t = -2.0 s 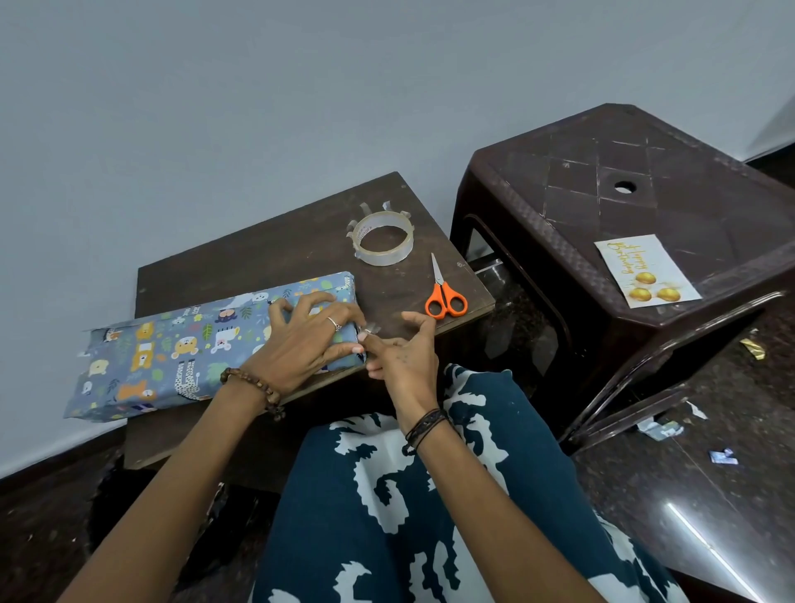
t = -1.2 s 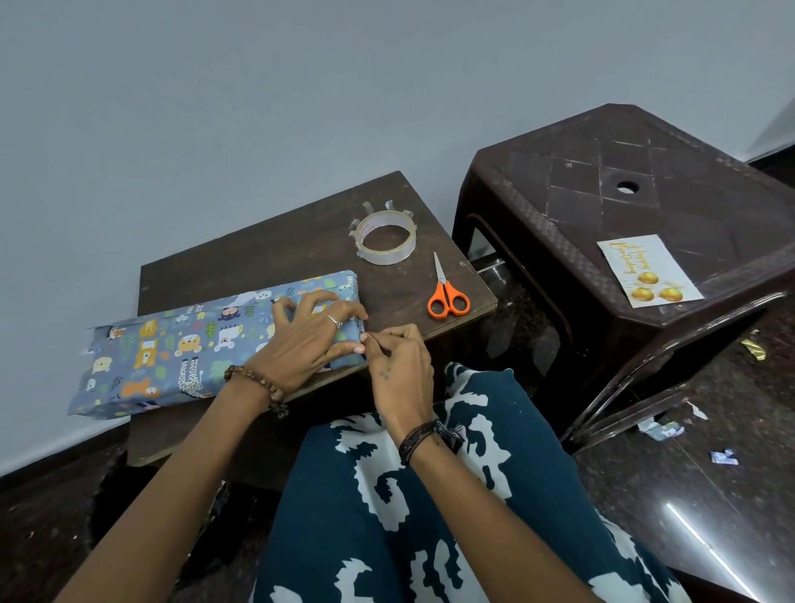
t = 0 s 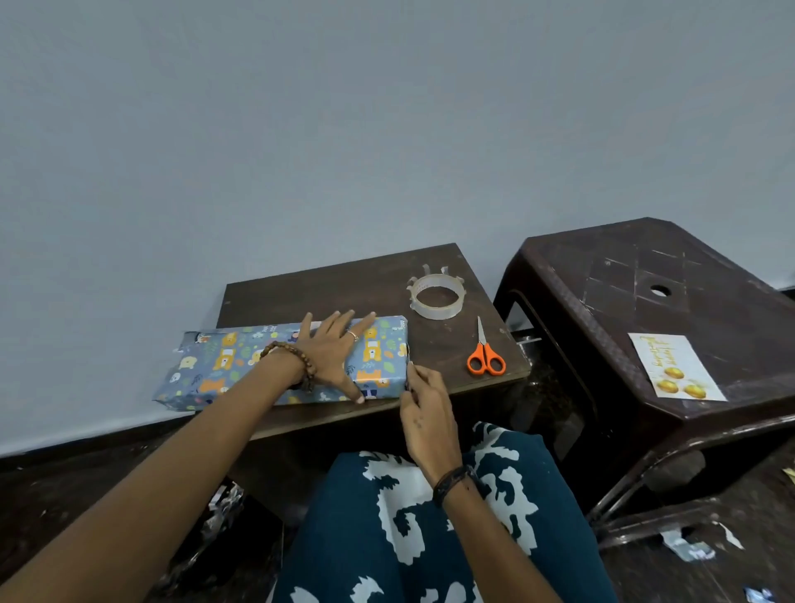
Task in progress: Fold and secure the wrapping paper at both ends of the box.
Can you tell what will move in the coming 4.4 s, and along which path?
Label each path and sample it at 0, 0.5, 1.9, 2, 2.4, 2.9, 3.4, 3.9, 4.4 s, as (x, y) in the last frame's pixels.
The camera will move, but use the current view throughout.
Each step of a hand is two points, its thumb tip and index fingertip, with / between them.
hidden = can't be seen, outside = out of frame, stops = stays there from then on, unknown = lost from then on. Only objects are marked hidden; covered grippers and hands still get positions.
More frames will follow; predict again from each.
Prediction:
box wrapped in blue animal-print paper: (286, 363) (355, 305) (339, 345) (343, 344) (338, 337) stops
left hand: (363, 399)/(374, 310) (324, 360)/(390, 375) unknown
right hand: (409, 386)/(404, 356) (395, 260)/(423, 245) (389, 417)/(385, 371) (385, 413)/(389, 366) (400, 399)/(393, 378) (410, 399)/(394, 379) (407, 394)/(394, 377) (411, 385)/(396, 378) (407, 386)/(395, 376)

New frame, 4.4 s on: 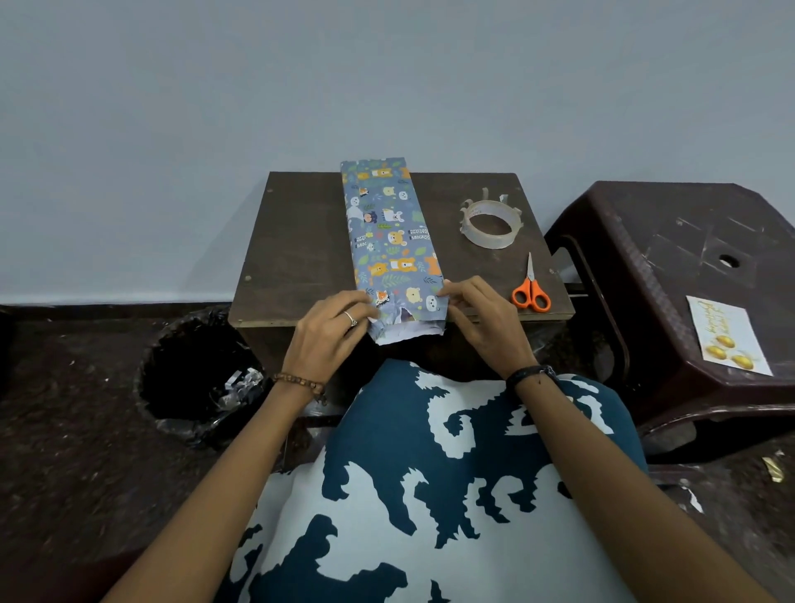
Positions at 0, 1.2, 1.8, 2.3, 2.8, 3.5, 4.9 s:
box wrapped in blue animal-print paper: (391, 239) (390, 238) (389, 238) (387, 233) (386, 232) (384, 229) (364, 219)
left hand: (363, 311)/(373, 312) (369, 320)/(377, 316) (385, 339)/(372, 315) (378, 314)/(366, 311) (381, 315)/(383, 302) (393, 299)/(383, 303) (426, 280)/(427, 254)
right hand: (452, 305)/(443, 293) (443, 309)/(435, 308) (447, 310)/(441, 306) (435, 319)/(440, 305) (439, 301)/(441, 305) (436, 296)/(450, 306) (462, 221)/(474, 216)

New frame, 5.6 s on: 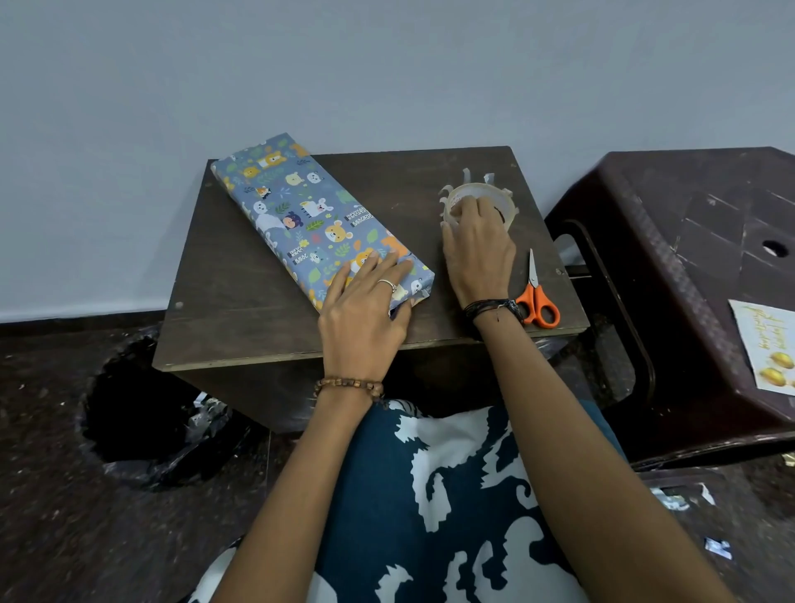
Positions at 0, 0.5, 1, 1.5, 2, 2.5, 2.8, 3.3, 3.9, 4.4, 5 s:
box wrapped in blue animal-print paper: (318, 224) (318, 224) (318, 225) (322, 226) (322, 227) (322, 225) (321, 224) (324, 224) (315, 231) (300, 236) (299, 235)
roll of clear tape: (479, 209) (468, 199) (472, 202) (472, 202) (472, 202) (472, 202) (472, 202) (472, 202) (469, 198) (487, 193) (487, 194)
small strip of clear tape: hidden hidden (458, 280) (423, 298) (420, 296) (422, 293) (424, 291) (426, 287) hidden hidden hidden
left hand: (405, 296)/(403, 261) (404, 298)/(403, 262) (409, 294)/(402, 261) (407, 297)/(400, 260) (410, 294)/(401, 258) (420, 302)/(400, 264) (410, 291)/(401, 262) (409, 294)/(402, 263) (414, 288)/(404, 262) (416, 284)/(404, 255) (420, 282)/(407, 257)
right hand: (454, 217)/(464, 210) (465, 214)/(470, 198) (467, 279)/(472, 282) (432, 294)/(433, 299) (425, 284)/(426, 294) (420, 285)/(434, 270) (439, 282)/(431, 285) (440, 279)/(425, 284) (461, 210)/(464, 192) (488, 214)/(479, 200) (481, 203)/(482, 210)

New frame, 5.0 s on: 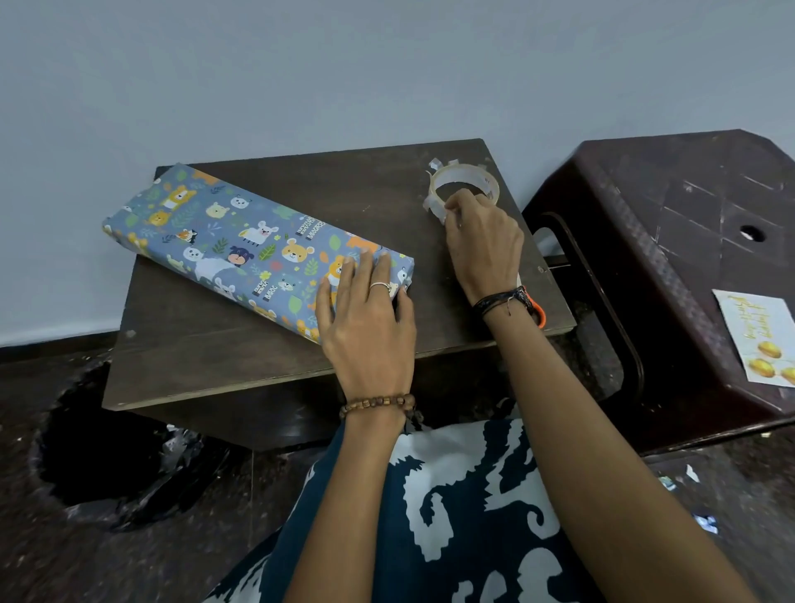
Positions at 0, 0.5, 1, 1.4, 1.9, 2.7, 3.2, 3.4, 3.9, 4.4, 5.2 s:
box wrapped in blue animal-print paper: (261, 249) (262, 252) (270, 258) (273, 260) (274, 260) (273, 257) stops
small strip of clear tape: (445, 218) (444, 226) (428, 328) (423, 323) (423, 321) (379, 355) (371, 352) (369, 349) (367, 346) stops
left hand: (397, 291)/(382, 265) (411, 279)/(364, 221) (375, 338)/(368, 268) (374, 346)/(385, 315) (375, 353)/(384, 322) (364, 342)/(379, 319) (368, 343)/(384, 321) (368, 343)/(384, 319) (369, 345)/(381, 322) (369, 346)/(385, 315) (353, 345)/(387, 292)
right hand: (457, 202)/(458, 208) (457, 208)/(463, 215) (410, 347)/(440, 332) (389, 350)/(430, 328) (392, 355)/(429, 324) (393, 351)/(379, 351) (372, 351)/(369, 348) (368, 346)/(364, 346) (374, 345)/(401, 339) (375, 347)/(373, 340) (369, 340)/(354, 346)

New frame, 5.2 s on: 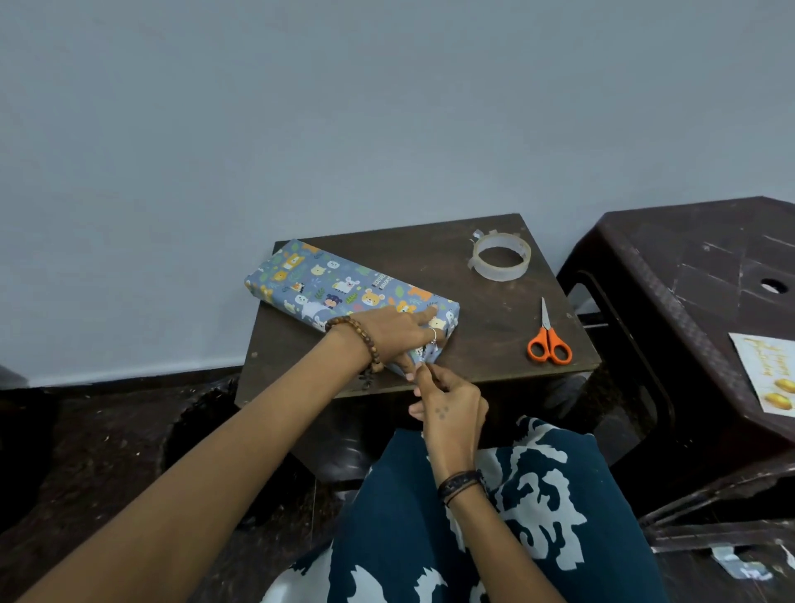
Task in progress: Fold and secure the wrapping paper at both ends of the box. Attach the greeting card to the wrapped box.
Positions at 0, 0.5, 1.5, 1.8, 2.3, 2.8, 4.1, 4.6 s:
box wrapped in blue animal-print paper: (352, 298) (348, 298) (414, 243) (411, 251) (371, 307) (379, 308) (390, 345) (390, 345)
roll of clear tape: (501, 256) (501, 256) (501, 256) (501, 256) (501, 256) (501, 256) (494, 259) (467, 252)
left hand: (409, 367)/(436, 328) (398, 354)/(439, 333) (286, 174)/(279, 138) (263, 228)/(249, 201) (389, 315)/(382, 312) (391, 284)/(369, 276) (466, 273)/(470, 272) (457, 250)/(428, 232)
right hand: (422, 361)/(410, 366) (415, 363)/(426, 392) (483, 301)/(529, 269) (496, 306)/(571, 255) (453, 320)/(517, 277) (415, 338)/(435, 313) (493, 222)/(478, 213) (457, 222)/(472, 221)

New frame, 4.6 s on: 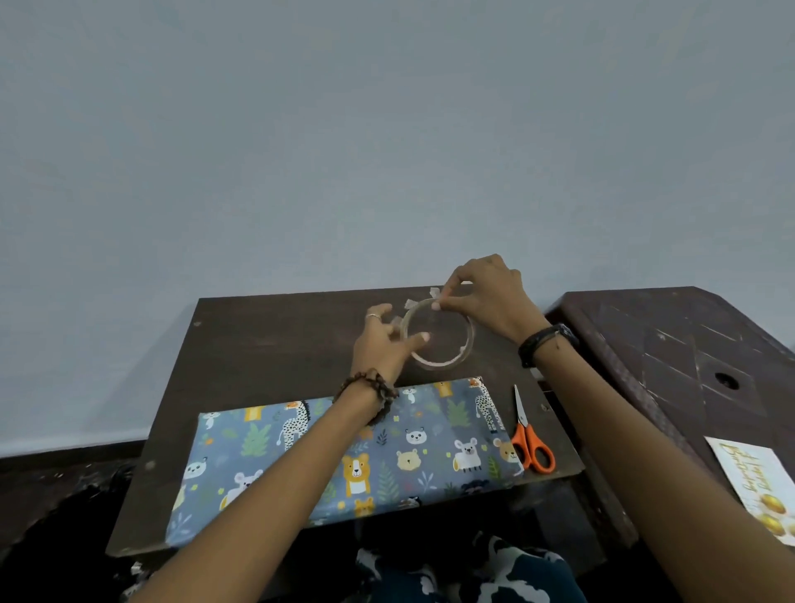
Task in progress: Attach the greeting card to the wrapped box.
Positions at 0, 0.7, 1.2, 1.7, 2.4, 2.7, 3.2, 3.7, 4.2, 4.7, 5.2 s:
roll of clear tape: (439, 333) (383, 327) (374, 316) (374, 350) stops
white greeting card with gold balloons: (758, 489) (758, 489) (758, 489) (758, 489) (760, 481) (712, 471) (389, 380) (370, 402) (383, 409) (385, 408) (377, 398)
small strip of clear tape: (435, 293) (449, 302) (451, 345) (453, 344) (460, 348) (460, 348) (460, 348) hidden hidden hidden (380, 313)
left hand: (428, 332)/(393, 306) (364, 338)/(336, 277) (351, 328)/(324, 308) (362, 343)/(319, 319) (733, 518)/(744, 467) (664, 507)/(671, 476) (369, 385)/(371, 372) (360, 372)/(377, 372) (370, 360)/(365, 363) (369, 357)/(365, 357) (351, 359)/(359, 356)
right hand: (430, 299)/(445, 298) (460, 293)/(453, 303) (466, 331)/(450, 324) (463, 330)/(453, 329) (748, 478)/(757, 450) (740, 527)/(724, 490) (482, 411)/(470, 395) (405, 330)/(406, 325) (416, 328)/(410, 316) (424, 329)/(412, 303) (382, 309)/(375, 302)

